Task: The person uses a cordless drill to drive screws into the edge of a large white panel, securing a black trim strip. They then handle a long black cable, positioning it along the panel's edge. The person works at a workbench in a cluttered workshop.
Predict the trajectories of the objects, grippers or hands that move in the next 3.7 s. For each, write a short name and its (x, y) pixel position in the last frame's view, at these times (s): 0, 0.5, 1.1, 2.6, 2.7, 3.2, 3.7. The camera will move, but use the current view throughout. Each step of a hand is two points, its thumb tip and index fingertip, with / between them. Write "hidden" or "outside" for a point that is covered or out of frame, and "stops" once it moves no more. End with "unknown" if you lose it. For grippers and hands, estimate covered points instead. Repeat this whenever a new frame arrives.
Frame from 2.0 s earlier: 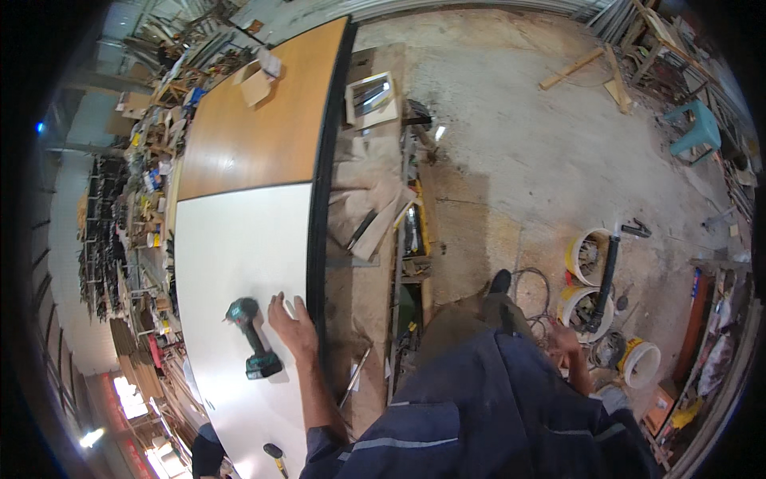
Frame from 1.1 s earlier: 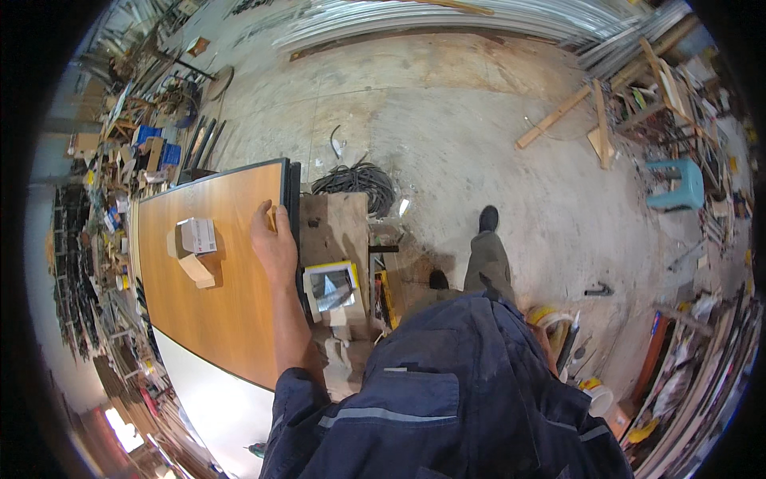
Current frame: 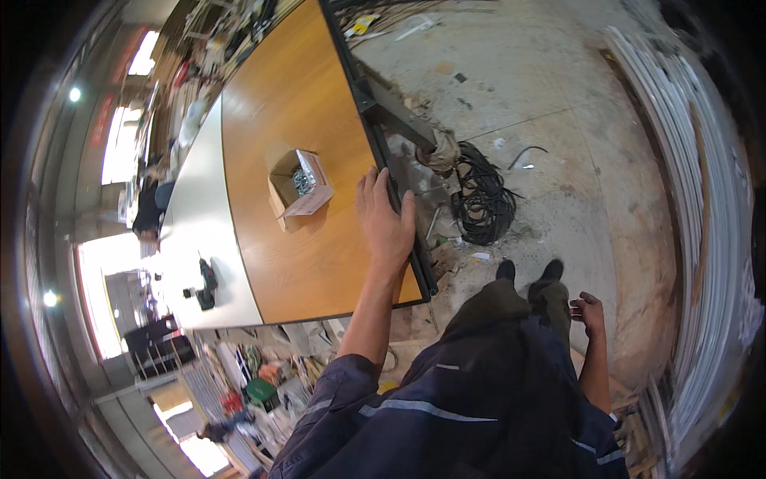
long black rubber strip: (525, 151) (525, 151) (518, 154) (600, 270) (598, 318) (511, 422) (627, 440)
left hand: (406, 196)/(382, 172) (360, 169)/(333, 154) (292, 236)/(268, 241) (601, 268)/(601, 251) (600, 299)/(607, 290) outside (230, 468)/(234, 458)
right hand: (578, 300)/(580, 292) (569, 205)/(567, 204) (527, 163)/(529, 162) (611, 282)/(598, 276) (603, 317)/(593, 312) (639, 243)/(637, 234) unknown

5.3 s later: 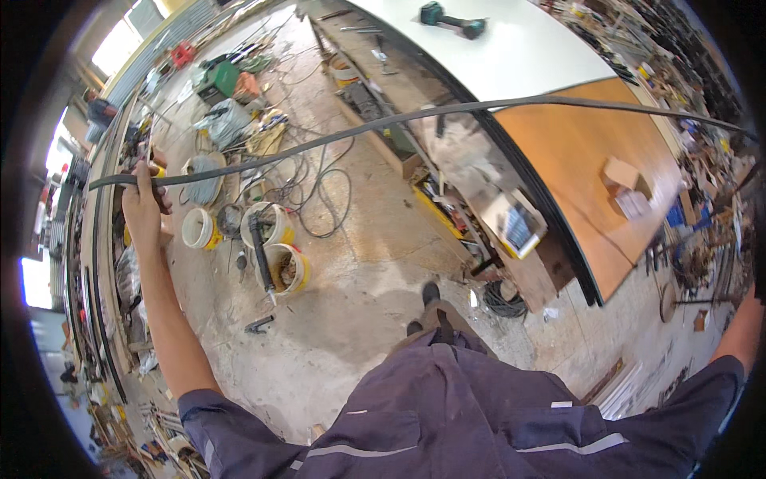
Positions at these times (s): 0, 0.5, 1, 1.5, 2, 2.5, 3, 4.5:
long black rubber strip: (455, 109) (380, 182) outside outside outside outside outside (514, 106)
left hand: (143, 166)/(157, 173) (107, 160)/(118, 164) (121, 98)/(127, 101) (189, 11)/(194, 13) outside outside outside outside

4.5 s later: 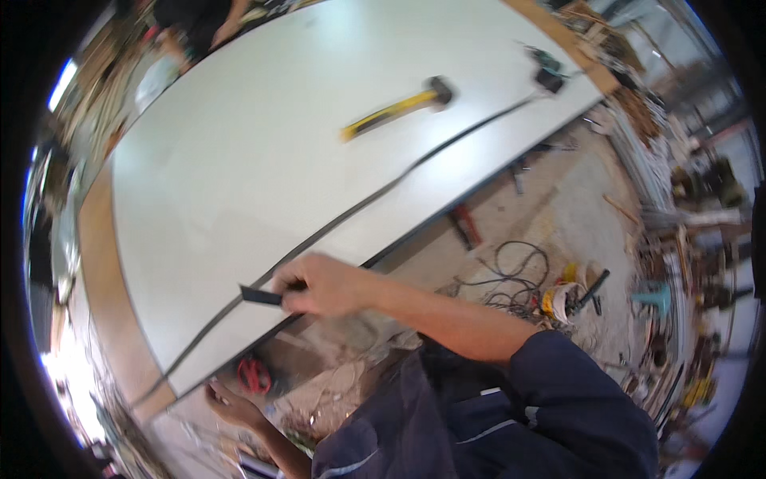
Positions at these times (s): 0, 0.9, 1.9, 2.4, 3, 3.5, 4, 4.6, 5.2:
long black rubber strip: (383, 192) (383, 192) (383, 192) (383, 192) (614, 66) (608, 63) (626, 59) (616, 65) (611, 70)
small dark cutting blade: (262, 296) (603, 271) (647, 187) (641, 167) (620, 114) (613, 94) (620, 73) (629, 74) (632, 78)
left hand: (212, 381)/(207, 380) (590, 213)/(585, 213) (631, 160)/(626, 160) (629, 117)/(625, 118) (601, 63)/(598, 61) (593, 67)/(589, 64) (621, 66)/(618, 67) (622, 82)/(618, 73) (621, 88)/(620, 84)
right hand: (295, 304)/(291, 297) (598, 278)/(599, 283) (646, 193)/(645, 194) (640, 172)/(638, 171) (620, 117)/(619, 118) (613, 97)/(613, 99) (621, 79)/(622, 80) (627, 75)/(629, 79) (629, 79)/(630, 80)

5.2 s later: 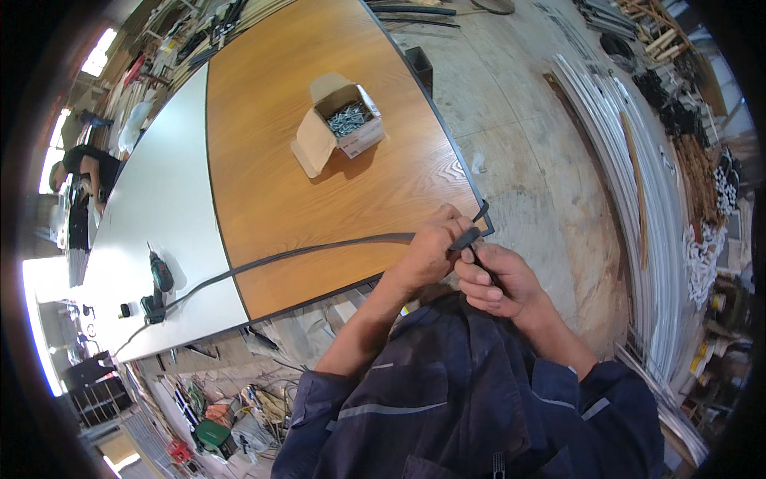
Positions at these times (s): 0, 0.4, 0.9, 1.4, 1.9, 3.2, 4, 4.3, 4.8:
long black rubber strip: (287, 254) (269, 275) (266, 276) (253, 270) (89, 298) (137, 337) stops
long black rubber strip: hidden hidden (471, 175) (501, 186) (538, 183) (268, 242) (209, 439) (190, 440) (161, 420)
small dark cutting blade: (476, 257) (523, 267) (507, 200) (536, 197) (564, 208) (464, 197) (152, 345) (112, 367) (107, 375)
left hand: (464, 252)/(472, 236) (475, 232)/(474, 222) (466, 198)/(464, 212) (182, 227)/(176, 204) (242, 13)/outside (124, 401)/(152, 370) (220, 464)/(220, 458) (230, 471)/(229, 464) (223, 471)/(223, 466)
right hand: (480, 246)/(469, 259) (548, 262)/(548, 280) (505, 215)/(494, 215) (532, 210)/(522, 216) (561, 218)/(548, 215) (460, 206)/(435, 183) (157, 347)/(152, 344) (118, 368)/(120, 367) (111, 376)/(114, 377)

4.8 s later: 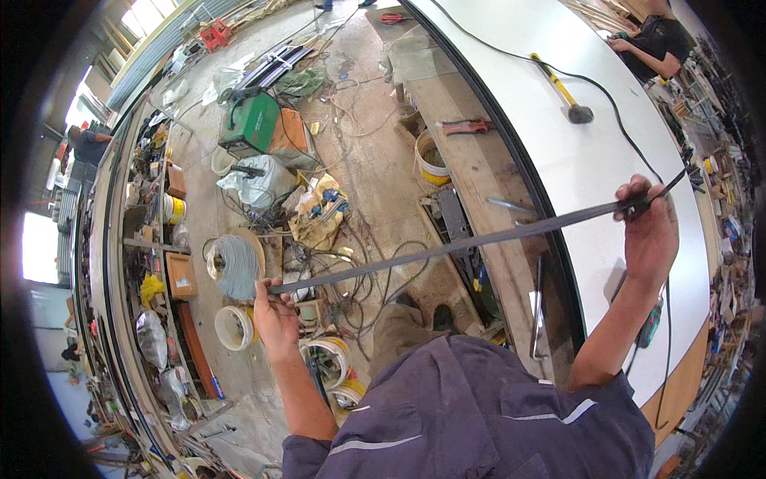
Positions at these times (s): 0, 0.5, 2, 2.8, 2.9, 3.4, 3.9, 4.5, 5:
long black rubber strip: (467, 243) (455, 134) (433, 27) (409, 38) (408, 37) (401, 0) (411, 27) (447, 69) (447, 69)
small dark cutting blade: (670, 186) (646, 26) (457, 11) (442, 28) (442, 27) (421, 24) (423, 45) (364, 117) (338, 193)
left hand: (256, 284)/(267, 282) (267, 83)/(278, 84) outside outside outside outside outside (361, 24)/(362, 27) (395, 98)/(399, 102)
right hand: (664, 200)/(648, 189) (642, 36)/(629, 28) (450, 13)/(447, 14) (436, 28)/(435, 31) (437, 28)/(436, 30) (417, 23)/(417, 26) (417, 43)/(418, 47) (359, 116)/(359, 116) (334, 184)/(332, 183)

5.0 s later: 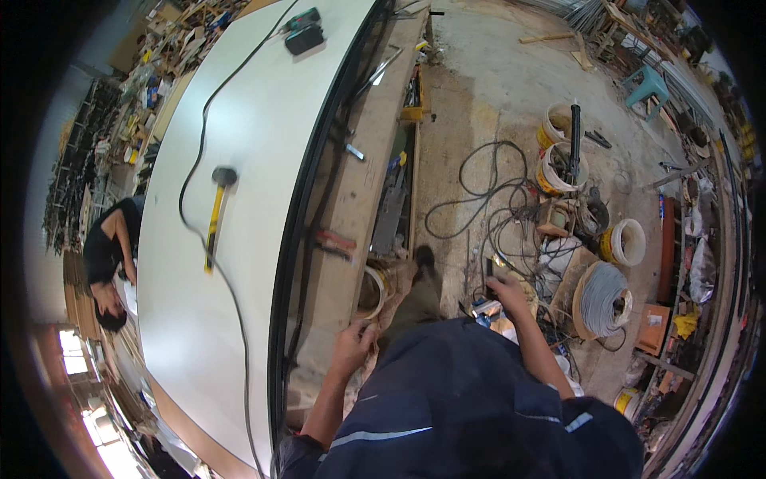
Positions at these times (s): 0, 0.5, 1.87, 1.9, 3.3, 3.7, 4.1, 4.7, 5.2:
long black rubber strip: (317, 222) (317, 222) hidden hidden outside outside outside outside outside
small dark cutting blade: (490, 271) hidden (550, 59) (548, 58) outside outside outside outside outside
left hand: (374, 328)/(371, 326) (456, 139)/(452, 144) outside outside outside outside outside outside outside
right hand: (488, 282)/(489, 287) (557, 284)/(554, 290) (550, 60)/(549, 64) (547, 58)/(548, 62) outside outside outside outside outside

